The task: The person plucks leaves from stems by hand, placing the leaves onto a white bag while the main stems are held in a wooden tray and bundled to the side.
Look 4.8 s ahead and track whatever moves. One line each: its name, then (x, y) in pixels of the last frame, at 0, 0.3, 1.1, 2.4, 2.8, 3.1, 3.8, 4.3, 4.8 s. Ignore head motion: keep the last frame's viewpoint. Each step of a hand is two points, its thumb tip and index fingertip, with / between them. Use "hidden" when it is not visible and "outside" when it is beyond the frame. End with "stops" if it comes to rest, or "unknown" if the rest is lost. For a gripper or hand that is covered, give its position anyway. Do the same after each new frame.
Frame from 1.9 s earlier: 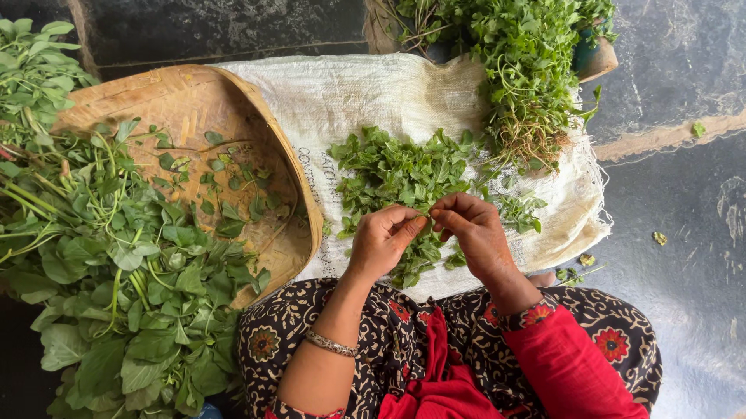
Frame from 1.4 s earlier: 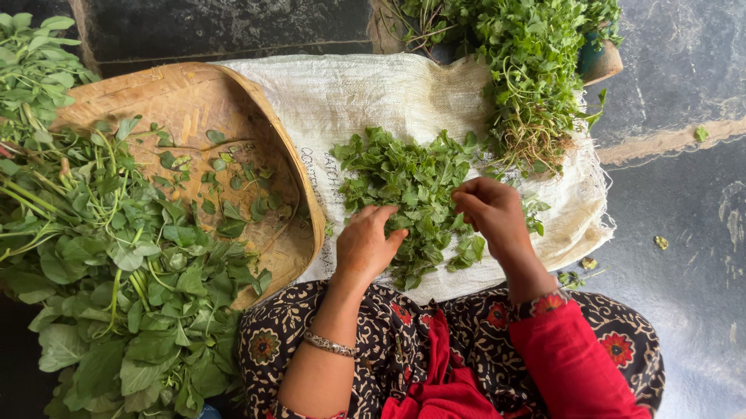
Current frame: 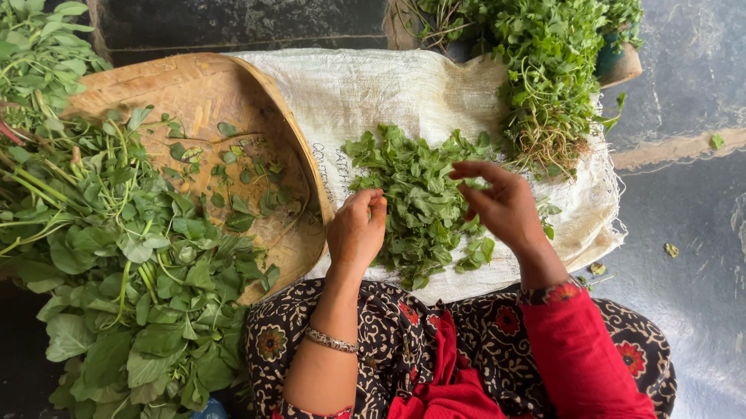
pile of plucked green leaves: (417, 198) (417, 198) (417, 198) (417, 198) (417, 198) (417, 198) (417, 198) (417, 198) (430, 187)
left hand: (381, 200)/(378, 192) (383, 200)/(381, 192) (389, 201)/(380, 193) (391, 200)/(381, 189) (414, 205)/(414, 191) (411, 206)/(410, 199) (410, 201)/(409, 196) (401, 194)/(394, 182) (391, 191)/(385, 182)
right hand: (462, 190)/(456, 166) (431, 184)/(434, 182) (432, 182)/(434, 180) (434, 182)/(435, 178) (423, 207)/(418, 208) (419, 214)/(413, 213) (428, 203)/(421, 194) (513, 119)/(526, 90) (385, 230)/(389, 197)

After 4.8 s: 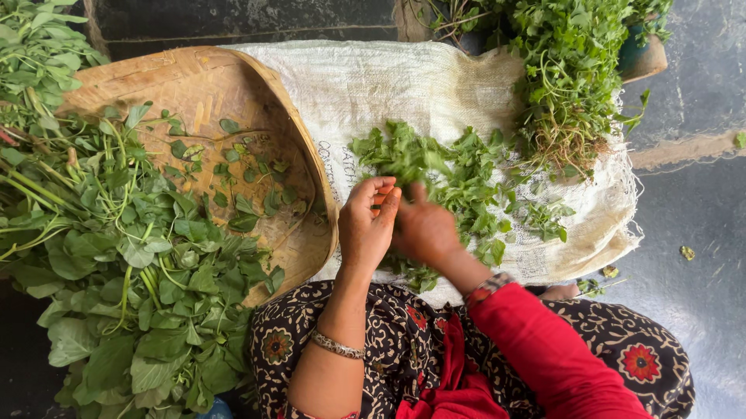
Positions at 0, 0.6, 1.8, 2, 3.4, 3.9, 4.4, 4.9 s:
pile of plucked green leaves: (437, 186) (434, 210) (436, 192) (429, 203) stops
left hand: (398, 191)/(391, 180) (393, 190)/(389, 182) (392, 190)/(386, 181) (392, 192)/(387, 184) (394, 197)/(388, 179) (396, 196)/(391, 182) (440, 219)/(439, 199) (428, 218)/(425, 216)
right hand: (389, 229)/(394, 194) (476, 230)/(477, 199) (426, 237)/(414, 223) (463, 209)/(450, 200) (464, 201)/(462, 197) (470, 210)/(460, 204) (449, 216)/(444, 207) (437, 217)/(439, 211)

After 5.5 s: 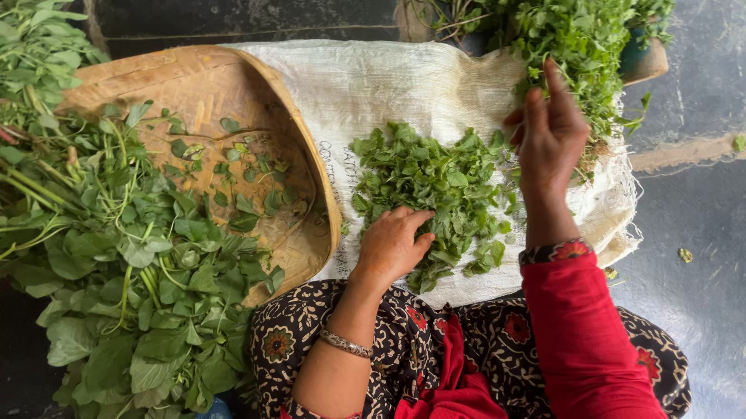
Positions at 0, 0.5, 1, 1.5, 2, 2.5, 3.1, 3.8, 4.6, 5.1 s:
left hand: (435, 239)/(428, 214) (394, 197)/(391, 191) (388, 191)/(386, 184) (392, 198)/(385, 189) (395, 199)/(389, 188) (400, 198)/(397, 188) (418, 217)/(419, 207) (399, 201)/(394, 189) (395, 198)/(391, 187) (395, 194)/(393, 184)
right hand: (533, 106)/(541, 86) (443, 185)/(437, 168) (494, 202)/(494, 181) (409, 252)/(389, 221) (439, 187)/(438, 181) (447, 193)/(448, 191) (451, 197)/(448, 198) (449, 171)/(449, 167) (382, 263)/(386, 223) (448, 227)/(453, 174)

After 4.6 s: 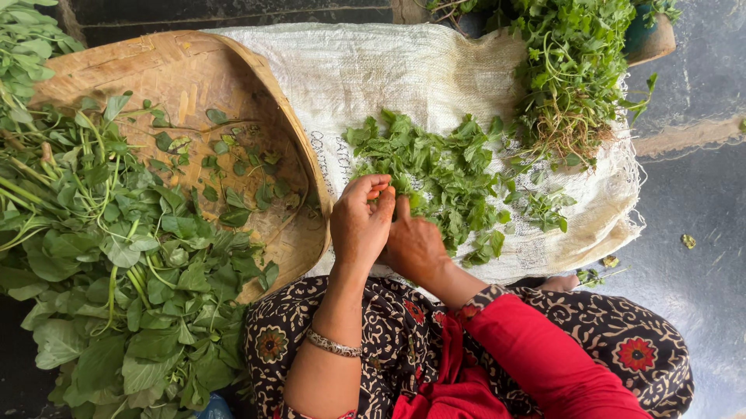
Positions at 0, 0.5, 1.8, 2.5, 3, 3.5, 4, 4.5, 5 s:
pile of plucked green leaves: (431, 180) (424, 195) (423, 178) (418, 167) (427, 186) (427, 186) (427, 186) (427, 186) (404, 176)
left hand: (390, 189)/(386, 178) (390, 185)/(388, 174) (384, 191)/(378, 180) (444, 235)/(428, 203) (398, 192)/(385, 176) (397, 194)/(385, 178) (398, 195)/(385, 180) (400, 199)/(387, 183) (389, 182)/(352, 162)
right hand: (379, 255)/(383, 214) (445, 217)/(450, 162) (448, 238)/(447, 219) (436, 235)/(428, 177) (492, 183)/(482, 145) (579, 170)/(573, 167) (571, 171)/(549, 155) (578, 176)/(580, 177) (383, 242)/(387, 180)

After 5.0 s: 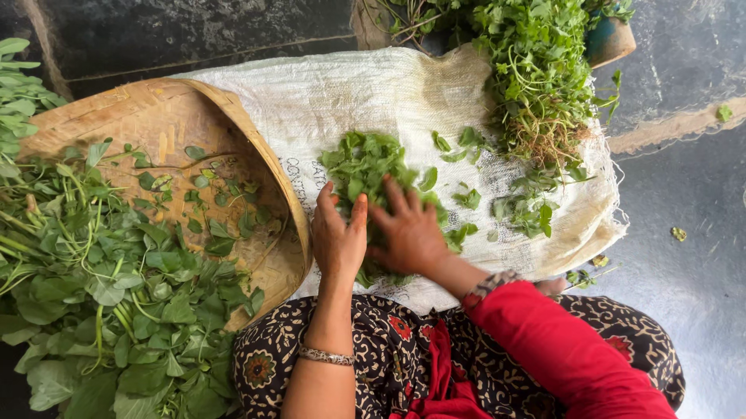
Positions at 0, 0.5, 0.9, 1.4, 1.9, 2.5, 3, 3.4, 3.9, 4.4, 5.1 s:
pile of plucked green leaves: (379, 192) (394, 205) (384, 206) (390, 209) (394, 198) (395, 207) (397, 209) (397, 209) (394, 207) (393, 203) (390, 195)
left hand: (365, 199)/(328, 183) (366, 193)/(346, 184) (376, 212)/(366, 220) (344, 191)/(348, 200) (346, 190)/(347, 197) (352, 191)/(354, 198) (354, 192)/(352, 197) (358, 193)/(356, 196) (366, 194)/(359, 194) (371, 199)/(360, 195) (404, 205)/(406, 202)
right hand: (365, 258)/(364, 197) (449, 206)/(436, 209) (395, 216)/(390, 198) (420, 190)/(412, 162) (419, 253)/(394, 226) (440, 234)/(435, 196) (460, 207)/(457, 192) (459, 221)/(438, 229) (440, 214)/(428, 204) (416, 223)/(411, 210) (420, 222)/(415, 216)

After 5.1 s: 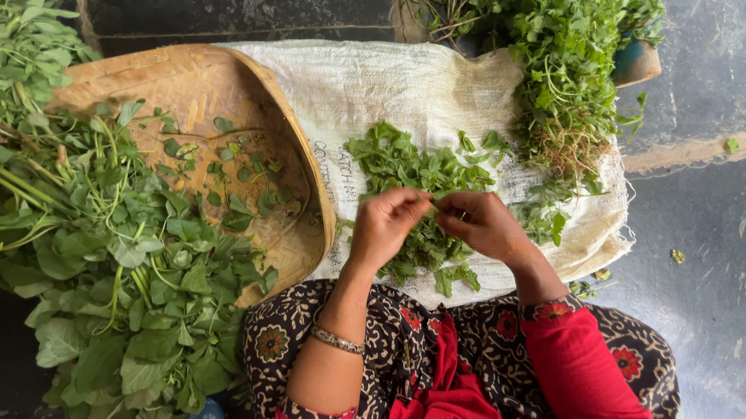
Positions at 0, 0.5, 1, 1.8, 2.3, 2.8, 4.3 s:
pile of plucked green leaves: (414, 192) (412, 206) (429, 223) (441, 230) (441, 230) (439, 223) (434, 202)
left hand: (428, 203)/(429, 201) (393, 209)/(363, 188) (388, 221)/(375, 210) (401, 278)/(399, 280) (411, 298)/(404, 294) (415, 265)/(399, 221) (376, 194)/(372, 186)
right hand: (442, 221)/(437, 215) (428, 253)/(449, 187) (461, 246)/(471, 203) (429, 287)/(430, 285) (451, 309)/(449, 300) (458, 251)/(466, 215) (436, 257)/(420, 242)

